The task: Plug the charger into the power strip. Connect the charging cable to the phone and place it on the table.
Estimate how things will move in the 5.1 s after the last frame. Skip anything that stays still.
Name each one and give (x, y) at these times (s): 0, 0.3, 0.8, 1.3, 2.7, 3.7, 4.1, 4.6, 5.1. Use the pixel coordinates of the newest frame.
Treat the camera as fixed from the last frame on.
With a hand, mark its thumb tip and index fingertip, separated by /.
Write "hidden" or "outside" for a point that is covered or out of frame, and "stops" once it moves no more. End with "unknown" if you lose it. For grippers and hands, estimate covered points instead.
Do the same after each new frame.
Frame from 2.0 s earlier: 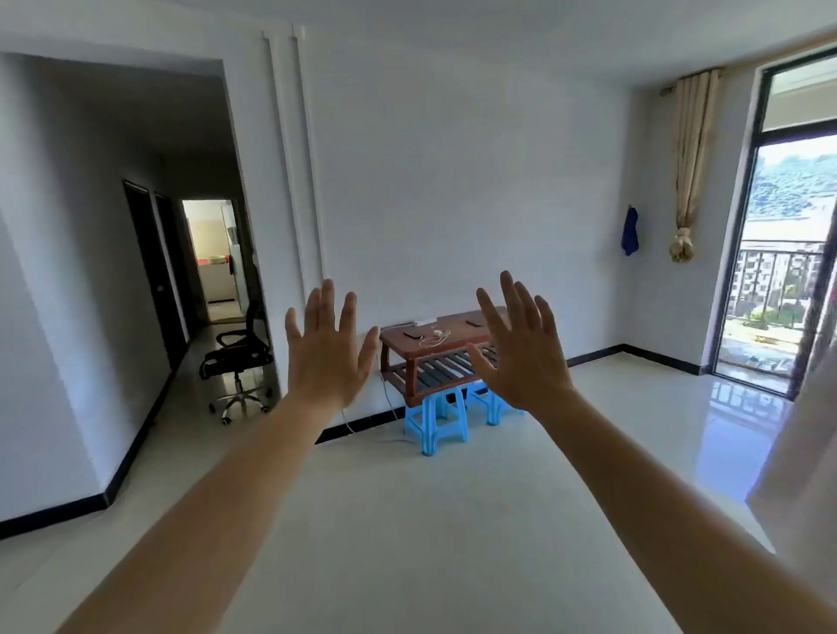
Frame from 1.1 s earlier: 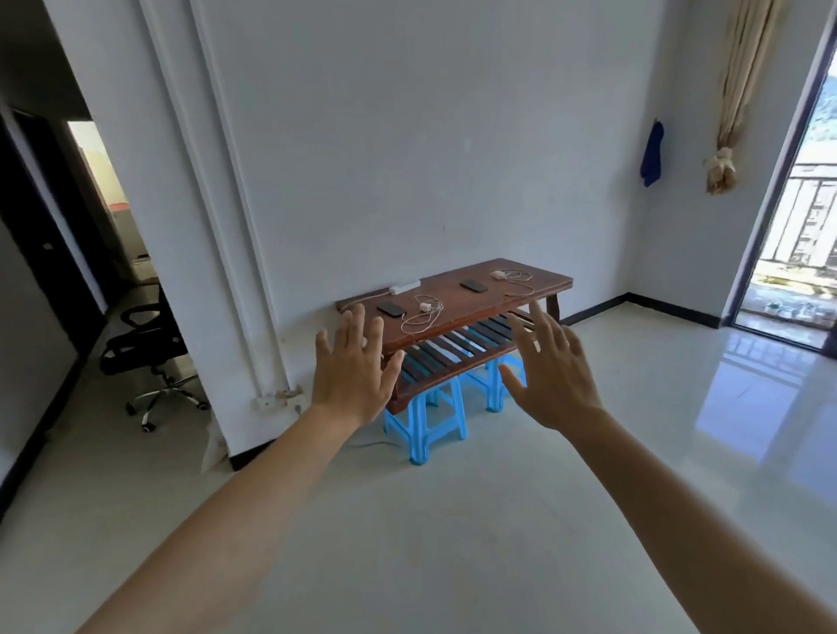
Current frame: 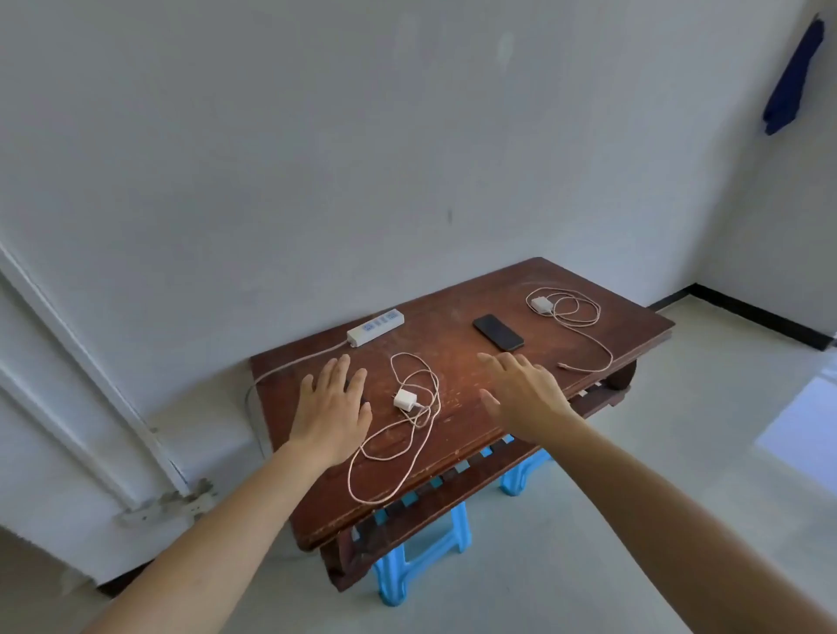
white charger plug: (405, 400) (405, 400) (404, 397) (408, 353) (387, 316) (377, 315) stops
white charging cable: (399, 442) (399, 442) (409, 436) (407, 417) (416, 390) (411, 383) (411, 382) (411, 387) (405, 415)
left hand: (367, 401)/(358, 369) (382, 400)/(373, 377) (373, 397)/(368, 372) (368, 385)/(369, 370) (373, 355)/(360, 332) (372, 353)/(359, 331) (372, 353)/(359, 332) (364, 348)/(356, 332) (339, 422)/(327, 420)
right hand: (478, 390)/(482, 352) (453, 370)/(446, 352) (406, 397)/(406, 388) (404, 353)/(407, 353) (384, 310)/(385, 311) (374, 311)/(377, 311) (366, 315)/(372, 312) (364, 313)/(373, 309) (387, 378)/(389, 381)

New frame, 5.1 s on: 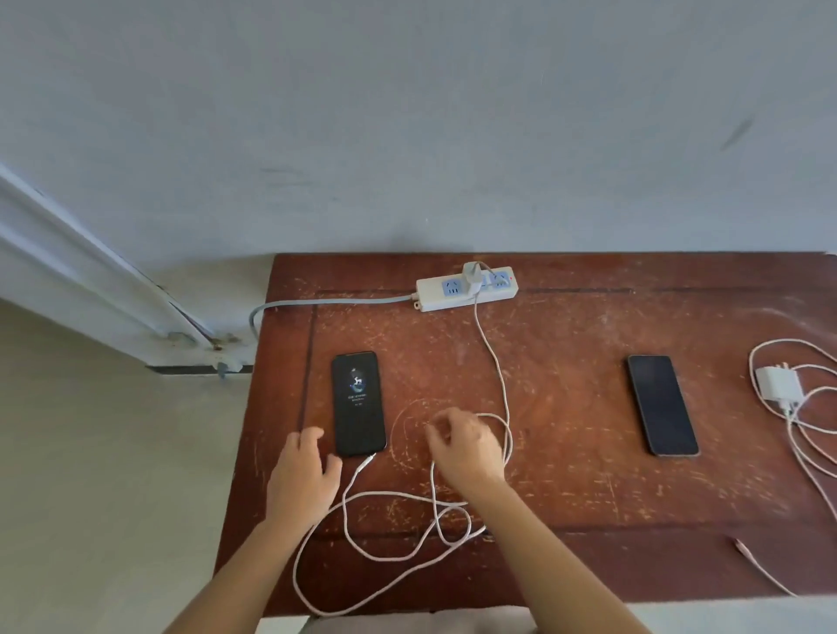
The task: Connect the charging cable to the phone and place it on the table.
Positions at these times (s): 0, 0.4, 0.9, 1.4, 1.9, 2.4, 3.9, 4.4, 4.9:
white charging cable: (425, 516) (444, 502) (523, 475) (512, 503) (523, 497) (555, 482) (511, 484) (487, 489) (471, 482)
black smartphone: (357, 403) (357, 403) (359, 398) (364, 418) (377, 331) (411, 321) (407, 315) (421, 317) (421, 329)
left hand: (332, 457)/(322, 437) (294, 469)/(310, 468) (370, 400)/(316, 390) (395, 428)/(344, 414) (303, 306)/(381, 301) (372, 291)/(429, 265) (371, 277)/(435, 267) (380, 274)/(453, 273) (372, 296)/(438, 290)
right hand: (430, 427)/(433, 424) (360, 511)/(387, 482) (593, 372)/(594, 362) (525, 445)/(508, 423) (536, 369)/(511, 356) (575, 388)/(535, 385) (515, 420)/(492, 456) (519, 403)/(487, 437) (514, 415)/(483, 432)

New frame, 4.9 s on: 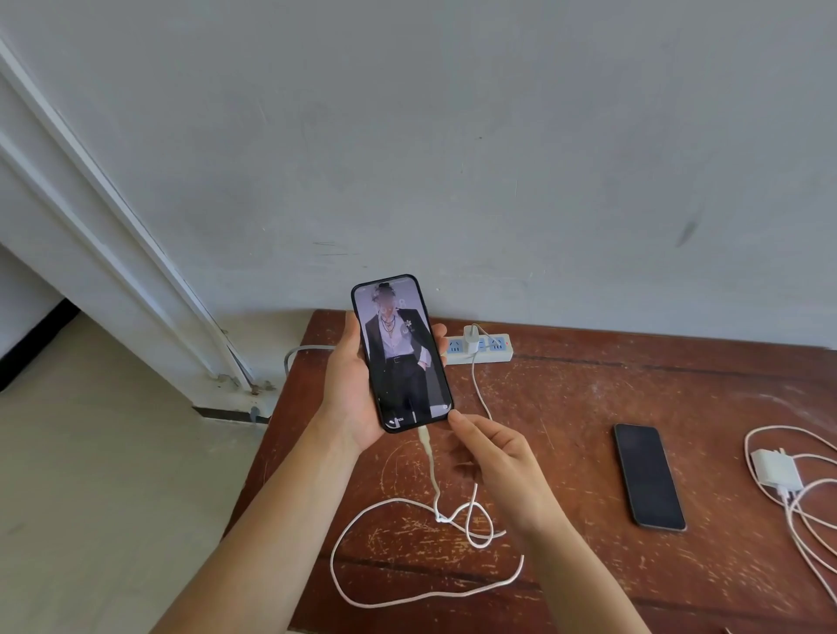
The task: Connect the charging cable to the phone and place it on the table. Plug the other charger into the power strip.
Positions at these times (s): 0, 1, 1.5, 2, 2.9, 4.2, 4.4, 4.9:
black smartphone: (402, 353) (386, 371) (366, 384) (355, 393) stops
left hand: (363, 318)/(415, 324) (344, 336)/(396, 347) (346, 365)/(370, 368) (336, 386)/(343, 381) (337, 373)/(347, 383) (628, 472)/(605, 452) (708, 531)/(672, 494) (728, 511)/(716, 472)
right hand: (453, 412)/(430, 424) (426, 424)/(409, 423) (393, 424)/(388, 414) (366, 433)/(369, 423) (375, 440)/(369, 421) (747, 597)/(749, 566) outside (809, 517)/(830, 497)

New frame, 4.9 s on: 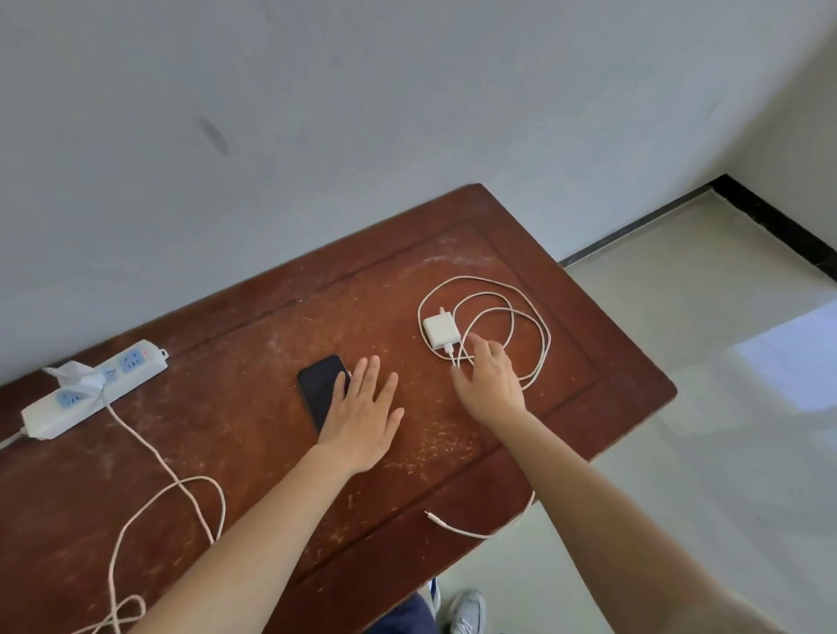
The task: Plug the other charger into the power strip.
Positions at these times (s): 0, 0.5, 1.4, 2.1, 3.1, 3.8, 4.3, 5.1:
white charger plug: (441, 329) (445, 324) (306, 371) (128, 355) (103, 360) (122, 364) stops
white charging cable: (504, 329) (513, 337) (479, 379) (412, 353) (381, 330) (399, 325) (407, 344) (407, 344)
left hand: (400, 405)/(390, 369) (392, 404)/(383, 377) (158, 525)/(124, 475) (107, 446)/(101, 404) (121, 452)/(114, 421) (123, 454)/(116, 425) (100, 455)/(101, 424) (318, 444)/(276, 413)
right hand: (456, 369)/(471, 337) (429, 333)/(463, 326) (287, 402)/(323, 347) (149, 357)/(121, 333) (102, 377)/(84, 352) (130, 379)/(111, 355) (120, 381)/(77, 321) (379, 500)/(395, 473)

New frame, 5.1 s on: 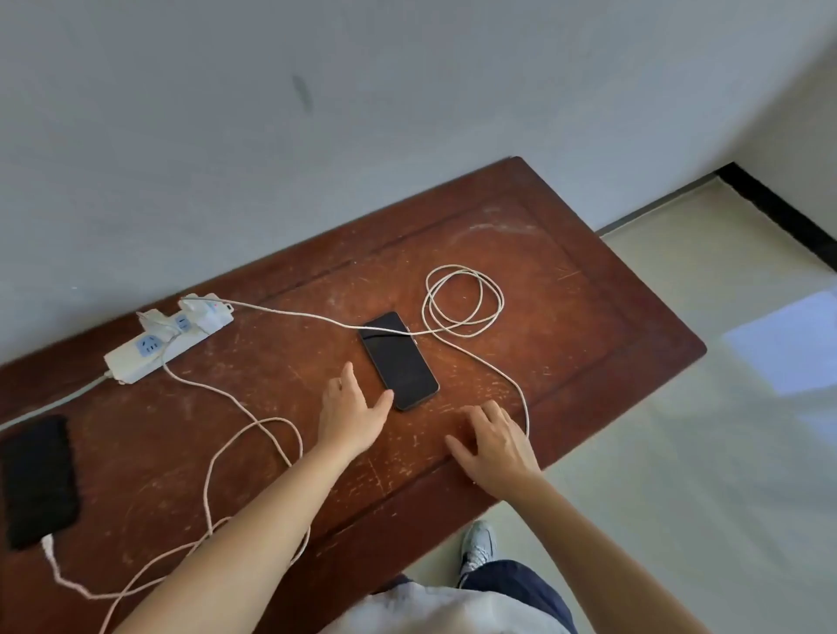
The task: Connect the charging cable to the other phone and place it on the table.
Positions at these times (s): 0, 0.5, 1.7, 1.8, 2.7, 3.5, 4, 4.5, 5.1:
white charging cable: (460, 305) (464, 309) (474, 322) (478, 323) (479, 350) (485, 351) (485, 360) (491, 370) (480, 362)
black smartphone with gray edge: (398, 361) (405, 354) (301, 304) (296, 314) (268, 332) (277, 306) (294, 299) (304, 306) (324, 329)
left hand: (390, 388)/(346, 362) (434, 367)/(364, 339) (216, 300)/(293, 261) (231, 303)/(313, 266) (217, 307)/(275, 274) (220, 290)/(289, 255) (219, 282)/(314, 245) (230, 291)/(320, 255) (248, 303)/(322, 291)
right hand: (449, 437)/(458, 416) (499, 469)/(495, 463) (441, 350)/(425, 340) (452, 347)/(433, 342) (393, 431)/(371, 418) (393, 395)/(378, 414) (394, 406)/(371, 438) (401, 419)/(371, 430) (430, 378)/(400, 378)

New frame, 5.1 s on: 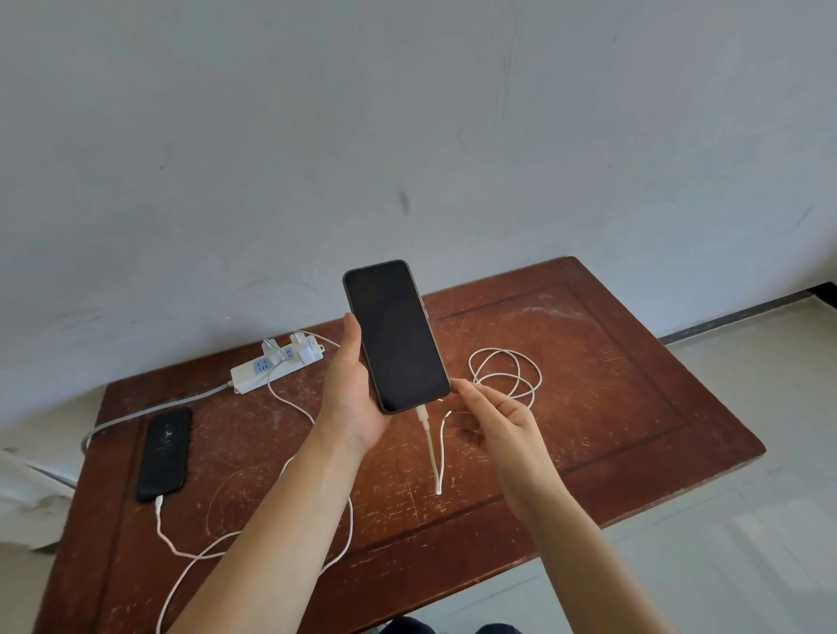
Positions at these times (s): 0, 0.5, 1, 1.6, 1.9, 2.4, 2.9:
black smartphone with gray edge: (396, 336) (400, 344) (403, 345) (405, 375) (415, 406) (423, 435) (424, 437)
left hand: (354, 316)/(399, 316) (358, 325)/(401, 323) (363, 325)/(404, 322) (379, 355)/(404, 352) (393, 393)/(408, 391) (407, 423)/(412, 426) (405, 414)/(407, 428)
right hand: (462, 381)/(441, 379) (454, 395)/(441, 392) (459, 394)/(444, 395) (455, 458)/(447, 461) (500, 454)/(497, 446) stops

